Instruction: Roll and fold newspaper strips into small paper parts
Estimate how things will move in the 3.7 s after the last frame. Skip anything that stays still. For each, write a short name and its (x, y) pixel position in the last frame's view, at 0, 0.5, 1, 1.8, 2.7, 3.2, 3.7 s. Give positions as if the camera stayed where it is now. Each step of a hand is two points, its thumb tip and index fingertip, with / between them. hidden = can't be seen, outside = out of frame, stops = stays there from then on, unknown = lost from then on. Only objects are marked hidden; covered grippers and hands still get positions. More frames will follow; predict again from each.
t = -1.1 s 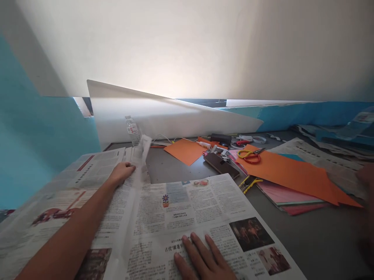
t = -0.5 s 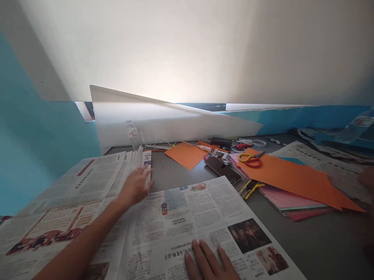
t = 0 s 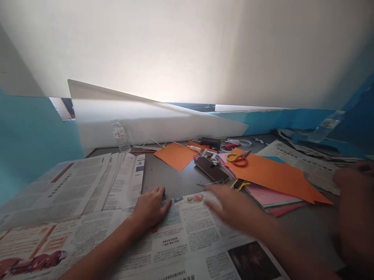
yellow utility knife: (240, 184) (240, 184) (240, 184) hidden hidden (252, 144) (191, 158)
left hand: (169, 199)/(164, 198) (172, 201)/(166, 204) (175, 175)/(170, 180) (176, 173)/(180, 168) (176, 196)/(175, 205) unknown
right hand: (207, 208)/(202, 195) (217, 172)/(221, 176) (188, 175)/(190, 184) (196, 176)/(190, 170) unknown

